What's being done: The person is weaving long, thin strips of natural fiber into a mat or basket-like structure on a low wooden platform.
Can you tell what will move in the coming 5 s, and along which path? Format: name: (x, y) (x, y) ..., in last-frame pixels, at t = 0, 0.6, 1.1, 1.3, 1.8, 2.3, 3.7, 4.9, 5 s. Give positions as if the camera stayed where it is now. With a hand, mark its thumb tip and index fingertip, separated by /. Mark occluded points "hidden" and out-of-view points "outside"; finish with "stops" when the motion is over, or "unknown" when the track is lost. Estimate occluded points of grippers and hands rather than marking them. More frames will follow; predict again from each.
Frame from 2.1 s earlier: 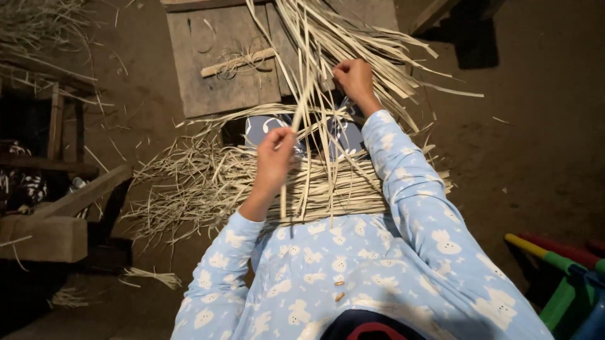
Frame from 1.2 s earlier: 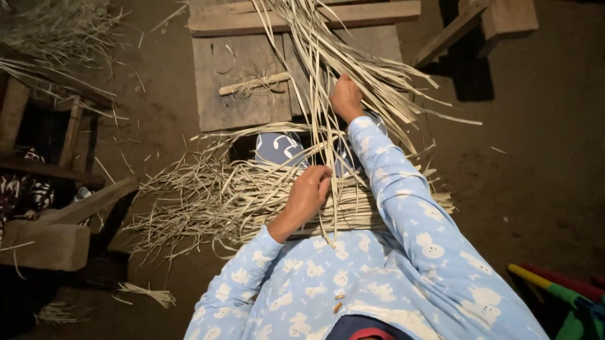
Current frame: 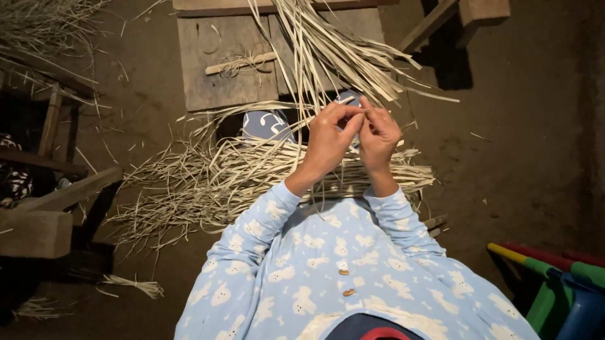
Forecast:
single thin fiber strip: (363, 110) (358, 116) (356, 115) (355, 113) (357, 114) (353, 112) stops
left hand: (362, 118)/(364, 114) (355, 121)/(358, 118) (354, 122)/(357, 120) (355, 121)/(358, 119) (355, 121)/(359, 116) (352, 119)/(357, 118) (348, 118)/(353, 116) (347, 118)/(351, 120) (346, 118)/(350, 121)
right hand: (360, 114)/(362, 102) (353, 119)/(358, 108) (354, 120)/(357, 107) (354, 119)/(356, 107) (353, 118)/(358, 104) (351, 120)/(352, 106) (352, 122)/(347, 105) (348, 124)/(345, 108) (347, 123)/(344, 109)

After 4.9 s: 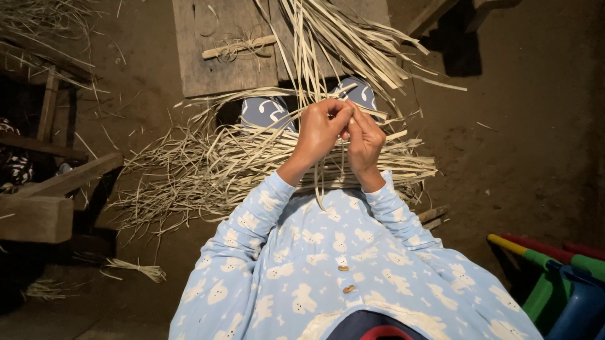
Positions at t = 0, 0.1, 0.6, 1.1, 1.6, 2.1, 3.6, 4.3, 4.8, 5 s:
right hand: (350, 117)/(347, 100) (350, 116)/(347, 101) (353, 118)/(349, 102) (351, 119)/(347, 103) (363, 115)/(356, 109) (364, 117)/(360, 116) (352, 107)/(348, 107) stops

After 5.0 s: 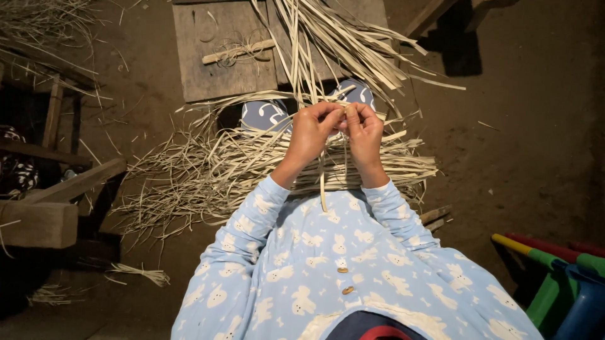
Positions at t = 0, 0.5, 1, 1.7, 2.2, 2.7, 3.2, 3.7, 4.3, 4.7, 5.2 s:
single thin fiber strip: (344, 110) (343, 110) (344, 112) (344, 106) (407, 82) (402, 83) (380, 88) (364, 98) (356, 99) (354, 100) (350, 100)
left hand: (340, 113)/(344, 112) (340, 112)/(343, 112) (342, 113)/(343, 113) (343, 107)/(346, 109) (276, 82)/(281, 85) (245, 47)/(250, 37) (375, 94)/(377, 88) (361, 96)/(362, 94) (352, 98)/(354, 97) (350, 101)/(353, 98) (345, 101)/(349, 99)
right hand: (349, 105)/(345, 108) (348, 107)/(344, 111) (350, 106)/(345, 112) (349, 106)/(347, 104) (452, 81)/(449, 81) (414, 88)/(416, 83) (384, 92)/(388, 90) (363, 100)/(365, 97) (357, 102)/(359, 98) (355, 101)/(357, 97) (352, 102)/(355, 97)

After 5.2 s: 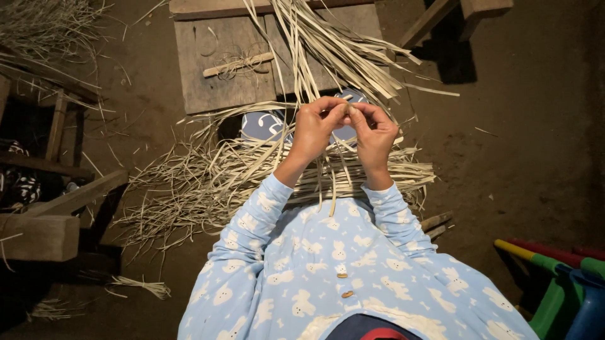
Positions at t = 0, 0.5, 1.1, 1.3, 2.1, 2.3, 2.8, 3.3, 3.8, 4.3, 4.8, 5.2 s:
single thin fiber strip: (348, 107) (348, 108) (348, 107) (347, 109) (348, 112) (345, 113) (344, 113) (342, 114) (348, 113) (341, 117) (340, 118) (367, 102)
left hand: (343, 107)/(347, 106) (346, 110)/(348, 109) (343, 111)/(346, 108) (343, 110)/(345, 110) (344, 112)/(350, 110) (341, 110)/(341, 110) (338, 112)/(335, 113) (339, 115)/(333, 112) (343, 118)/(344, 117) (336, 116)/(339, 116) (335, 115)/(335, 117) (304, 114)/(306, 121)
right hand: (350, 108)/(353, 104) (348, 111)/(350, 108) (348, 109)/(350, 106) (349, 110)/(350, 107) (349, 113)/(351, 111) (343, 115)/(347, 113) (341, 118)/(345, 114) (341, 119)/(342, 116) (351, 113)/(353, 110) (344, 116)/(345, 112) (342, 119)/(342, 113) (401, 103)/(405, 94)

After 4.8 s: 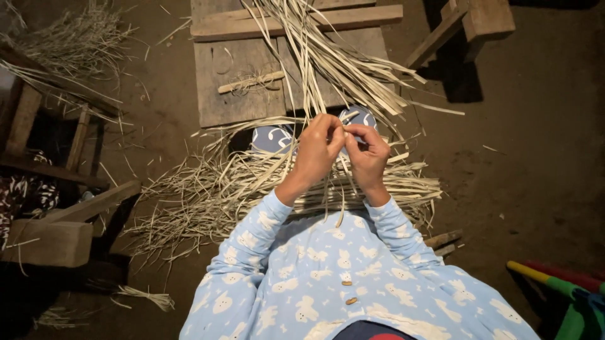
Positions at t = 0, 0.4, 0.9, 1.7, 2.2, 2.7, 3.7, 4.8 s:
bunch of long pale fiber strips: (312, 99) (312, 99) (312, 99) (312, 99) (312, 99) (312, 108) (298, 97) (301, 104)
single thin fiber strip: (344, 131) (370, 117) (425, 87) hidden hidden hidden hidden hidden
left hand: (340, 129)/(339, 130) (310, 128)/(312, 134) (266, 96)/(270, 105) (299, 95)/(303, 97) (301, 132)/(292, 137) (314, 134)/(309, 141) (303, 110)/(303, 111) (328, 163)/(311, 143)
right hand: (346, 132)/(346, 127) (401, 117)/(405, 109) (511, 112)/(520, 101) (355, 197)/(357, 192) (359, 167)/(353, 160) (343, 149)/(339, 151) (370, 119)/(370, 114) (362, 114)/(362, 100)

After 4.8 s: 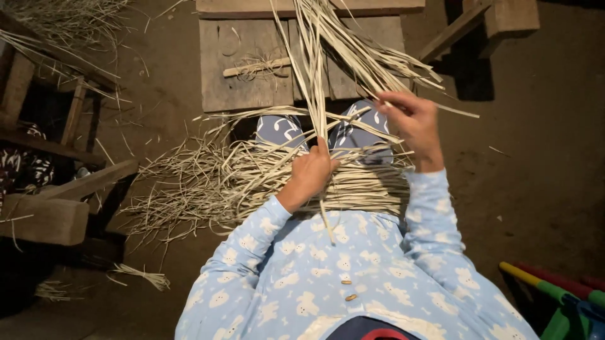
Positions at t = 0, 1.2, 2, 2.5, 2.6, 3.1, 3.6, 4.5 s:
bunch of long pale fiber strips: (316, 99) (306, 107) stops
single thin fiber strip: (374, 96) (357, 141) stops
left hand: (337, 160)/(320, 138) (355, 150)/(357, 149) (357, 152)/(355, 156) (354, 152)/(353, 155) (353, 153)/(352, 155) (353, 148)/(354, 151) (354, 151)/(353, 152) (355, 146)/(357, 150)
right hand: (379, 113)/(380, 98) (360, 143)/(363, 139) (361, 143)/(364, 140) (357, 144)/(361, 141) (356, 144)/(359, 141) (358, 141)/(361, 139) stops

